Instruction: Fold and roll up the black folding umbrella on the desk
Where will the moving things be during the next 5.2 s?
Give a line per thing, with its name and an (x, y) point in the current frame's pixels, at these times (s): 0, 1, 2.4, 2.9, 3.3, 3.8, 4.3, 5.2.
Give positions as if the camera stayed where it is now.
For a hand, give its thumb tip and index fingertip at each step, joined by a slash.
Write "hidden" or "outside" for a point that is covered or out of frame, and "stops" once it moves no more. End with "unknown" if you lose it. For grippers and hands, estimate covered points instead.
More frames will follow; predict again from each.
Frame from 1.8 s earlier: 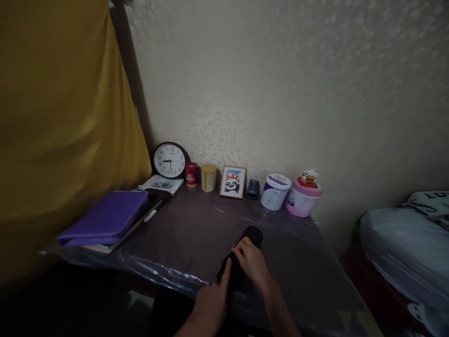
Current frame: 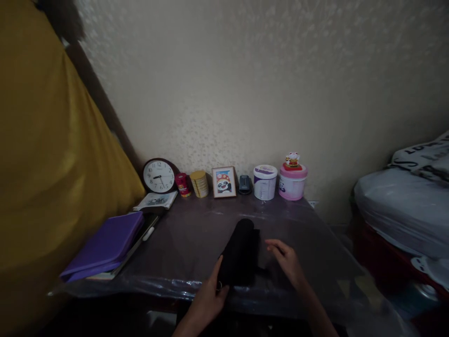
black folding umbrella: (239, 255) hidden hidden hidden hidden (246, 249) stops

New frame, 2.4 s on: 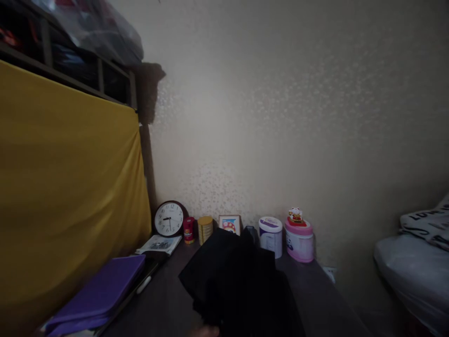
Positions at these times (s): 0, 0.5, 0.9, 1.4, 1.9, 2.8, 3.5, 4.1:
black folding umbrella: hidden hidden hidden (247, 319) (249, 326) (248, 324) (248, 322) (250, 329)

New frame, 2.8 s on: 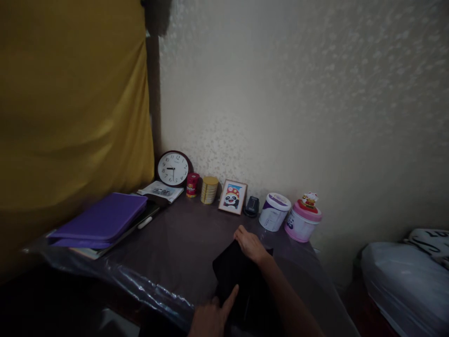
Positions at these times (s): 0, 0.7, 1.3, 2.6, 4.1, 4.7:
left hand: (215, 320)/(235, 288) (215, 321)/(225, 281) (218, 331)/(222, 281) (229, 326)/(231, 299) (237, 255)/(239, 246) (231, 298)/(231, 280)
right hand: (237, 237)/(236, 239) (232, 274)/(227, 263) (245, 242)/(244, 240) (236, 279)/(237, 267) (225, 295)/(221, 302) (237, 295)/(227, 293)

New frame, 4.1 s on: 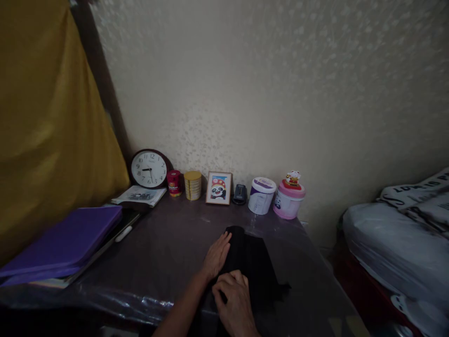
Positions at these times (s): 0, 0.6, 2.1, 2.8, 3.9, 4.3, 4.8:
left hand: (228, 246)/(230, 235) (224, 290)/(224, 271) (231, 314)/(218, 276) (235, 319)/(219, 278) (231, 313)/(217, 277) (232, 313)/(217, 277) (231, 308)/(216, 277)
right hand: (218, 289)/(214, 297) (228, 287)/(218, 287) (264, 277)/(268, 270) (225, 269)/(224, 255) (230, 267)/(223, 265) (228, 243)/(222, 243) (262, 242)/(261, 239)

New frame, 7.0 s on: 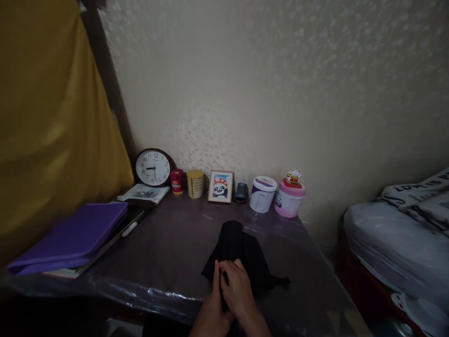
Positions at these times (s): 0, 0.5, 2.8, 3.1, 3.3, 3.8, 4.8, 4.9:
right hand: (225, 273)/(218, 274) (233, 262)/(227, 258) (259, 260)/(253, 260) (265, 262)/(260, 261) (256, 270)/(257, 265) (242, 267)/(244, 259) (217, 286)/(208, 274) (216, 290)/(208, 275)

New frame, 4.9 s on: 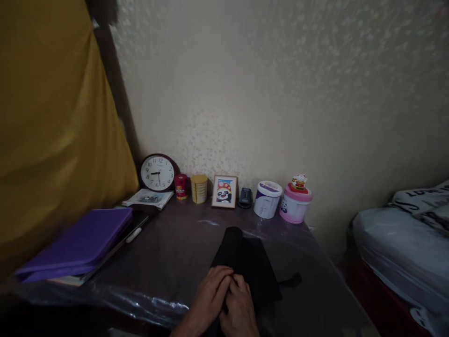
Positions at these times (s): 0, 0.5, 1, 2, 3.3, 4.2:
left hand: (226, 277)/(233, 271) (233, 250)/(238, 243) (223, 262)/(226, 253) (229, 307)/(222, 270) (221, 303)/(222, 281) (232, 243)/(235, 235)
right hand: (221, 301)/(213, 285) (221, 293)/(213, 293) (224, 299)/(214, 294) (267, 278)/(272, 269) (223, 283)/(218, 282) (220, 288)/(215, 295)

